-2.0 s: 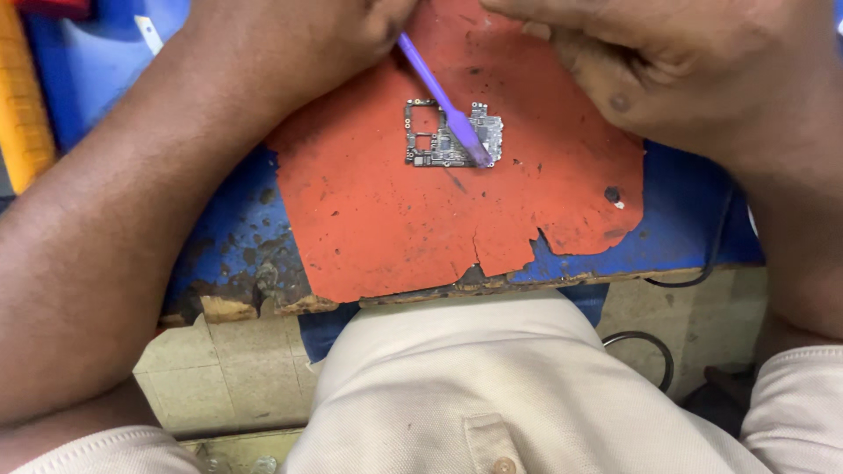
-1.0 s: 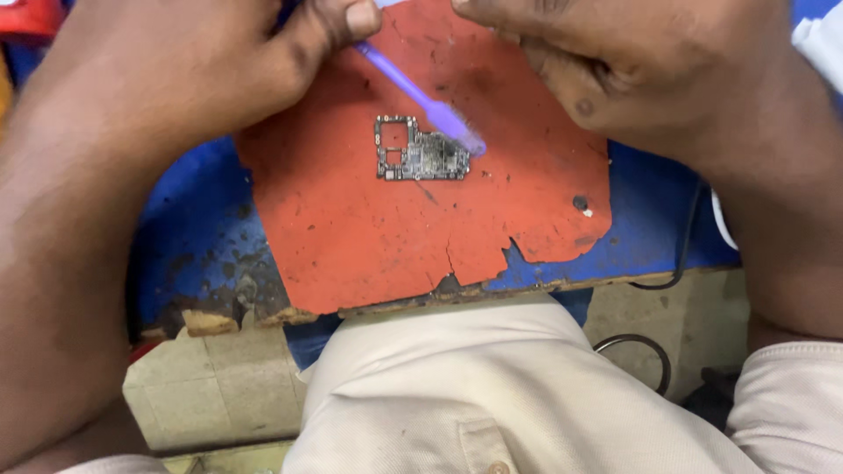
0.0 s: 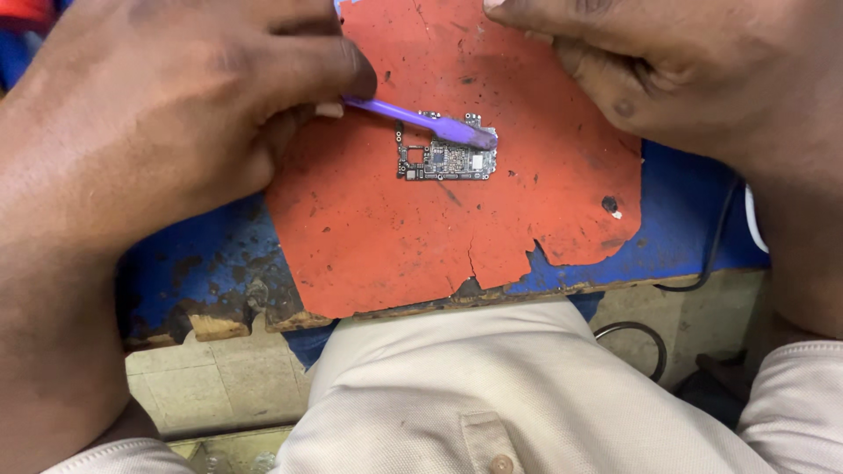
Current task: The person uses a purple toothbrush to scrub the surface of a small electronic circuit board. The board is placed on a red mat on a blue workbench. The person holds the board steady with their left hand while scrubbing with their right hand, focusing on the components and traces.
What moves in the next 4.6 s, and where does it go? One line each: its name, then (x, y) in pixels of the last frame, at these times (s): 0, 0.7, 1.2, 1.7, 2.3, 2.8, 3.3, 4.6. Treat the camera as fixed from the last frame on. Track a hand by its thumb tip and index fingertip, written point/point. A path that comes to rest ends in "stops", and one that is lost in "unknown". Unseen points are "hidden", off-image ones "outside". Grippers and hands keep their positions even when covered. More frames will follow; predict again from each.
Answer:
purple toothbrush: (423, 121) (405, 113) (409, 124) (424, 143) (416, 131) (423, 132) (432, 143) (412, 125)
left hand: (294, 123)/(343, 87) (310, 114)/(334, 76) (304, 132)/(323, 95) (329, 132)/(347, 90) (324, 109)/(348, 74) (347, 120)/(368, 83) (350, 139)/(370, 104) (327, 117)/(365, 78)
right hand: (595, 13)/(530, 6) (591, 26)/(523, 20) (583, 22)/(516, 25) (579, 25)/(512, 24) (589, 28)/(514, 14) (589, 29)/(517, 25) (579, 28)/(516, 19) (578, 38)/(510, 26)

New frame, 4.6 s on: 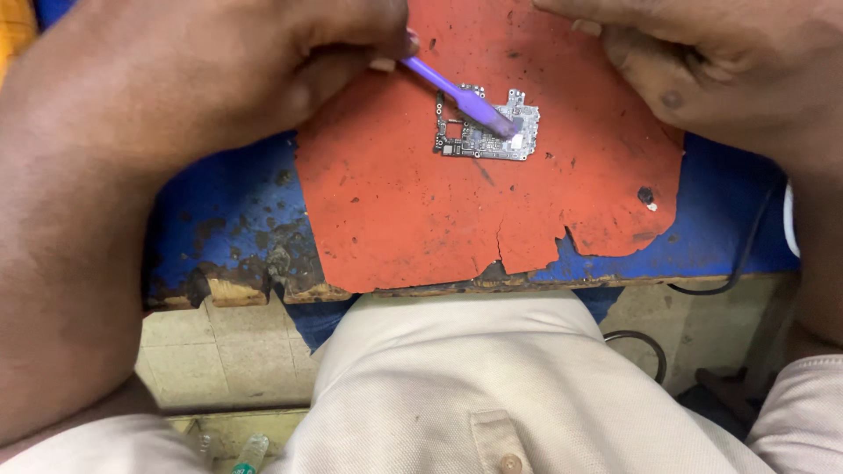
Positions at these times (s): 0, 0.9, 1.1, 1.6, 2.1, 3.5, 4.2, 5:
purple toothbrush: (456, 92) (434, 113) (459, 128) (456, 128) (485, 143) (450, 78) (450, 84) (447, 97)
left hand: (370, 77)/(413, 38) (358, 102)/(388, 70) (362, 126)/(387, 94) (362, 142)/(390, 115) (373, 149)/(401, 126) (332, 78)/(380, 50) (306, 85)/(384, 48) (314, 89)/(380, 56)

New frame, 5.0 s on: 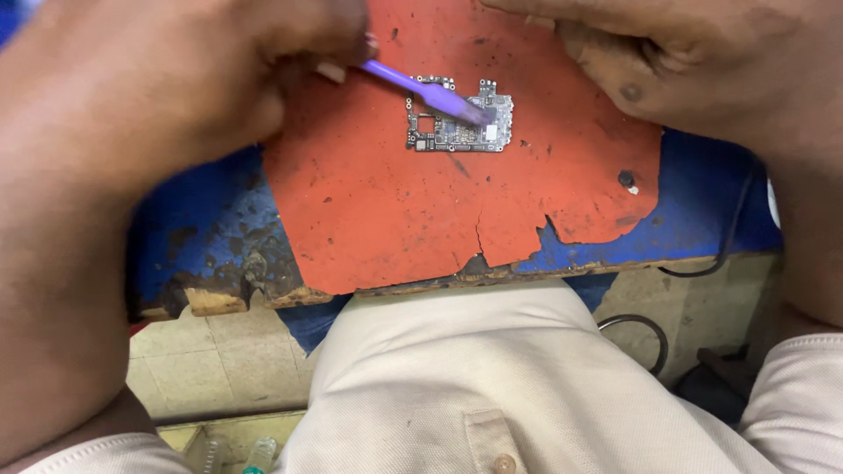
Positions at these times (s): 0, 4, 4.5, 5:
purple toothbrush: (423, 90) (436, 82) (467, 124) (418, 78)
left hand: (284, 87)/(351, 50) (319, 69)/(372, 35) (343, 84)/(400, 55) (295, 59)/(347, 25)
right hand: (603, 1)/outside (596, 3)/(530, 0) (602, 3)/outside (586, 3)/outside

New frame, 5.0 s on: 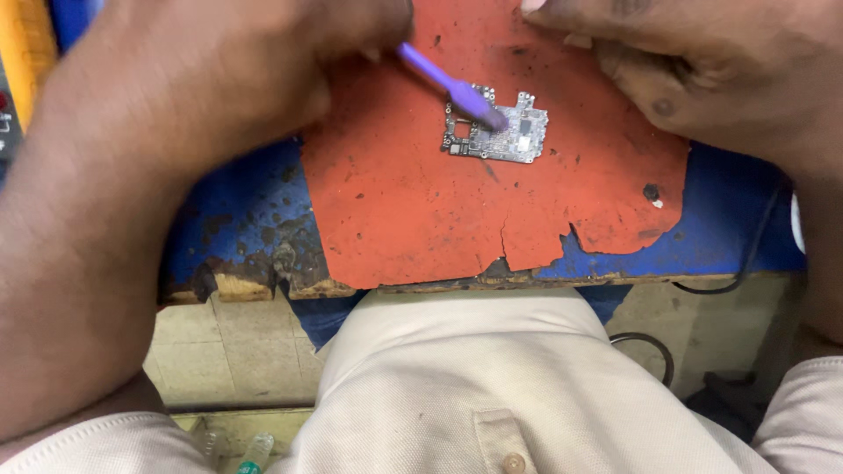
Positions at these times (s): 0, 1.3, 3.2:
purple toothbrush: (450, 86) (442, 130) hidden
left hand: (336, 63)/(387, 33) (322, 141)/(350, 120) unknown

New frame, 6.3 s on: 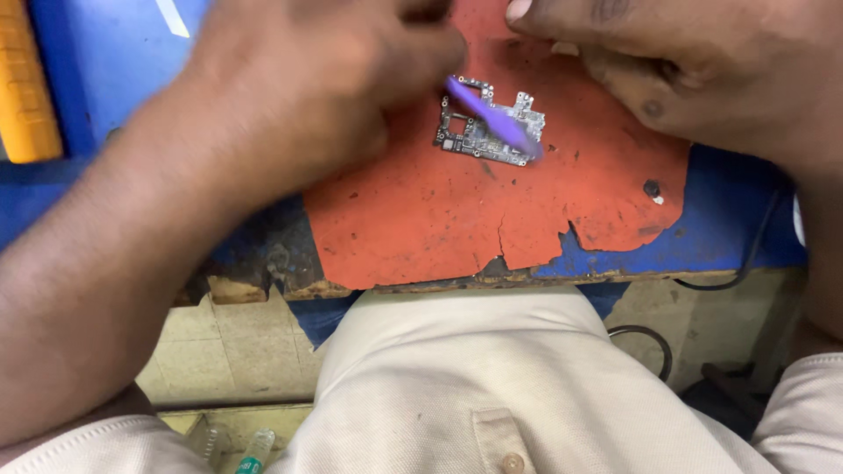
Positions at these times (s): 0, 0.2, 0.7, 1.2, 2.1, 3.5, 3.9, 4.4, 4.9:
purple toothbrush: (489, 115) (480, 93) (504, 131) (465, 73) (456, 76) (474, 135) (509, 153) (467, 87) (482, 79)
left hand: (388, 82)/(408, 67) (385, 67)/(419, 57) (401, 82)/(413, 75) (373, 63)/(409, 46) (353, 63)/(390, 35) (358, 136)/(361, 128) (396, 155)/(405, 130) (361, 83)/(357, 74) (371, 76)/(390, 71)
right hand: (615, 16)/(543, 7) (609, 20)/(555, 11) (611, 23)/(552, 13) (607, 18)/(551, 13) (603, 14)/(552, 12) (606, 21)/(555, 15) (615, 29)/(559, 21) (611, 22)/(557, 17) (611, 19)/(551, 18)

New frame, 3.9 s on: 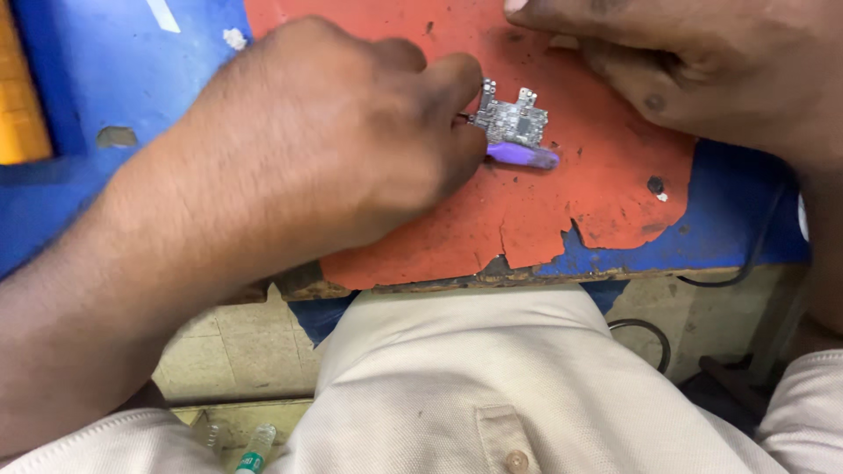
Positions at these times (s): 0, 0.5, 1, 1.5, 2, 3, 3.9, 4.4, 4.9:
purple toothbrush: (508, 153) (465, 86) (481, 77) (482, 104) (456, 72) (454, 69) (472, 89) (494, 114) (458, 77)
left hand: (393, 156)/(402, 131) (357, 83)/(351, 74) (367, 75)/(386, 70) (380, 74)/(388, 73) (330, 48)/(360, 56) (349, 49)/(362, 51) (375, 74)/(370, 71) (390, 96)/(362, 90) (355, 59)/(351, 59)

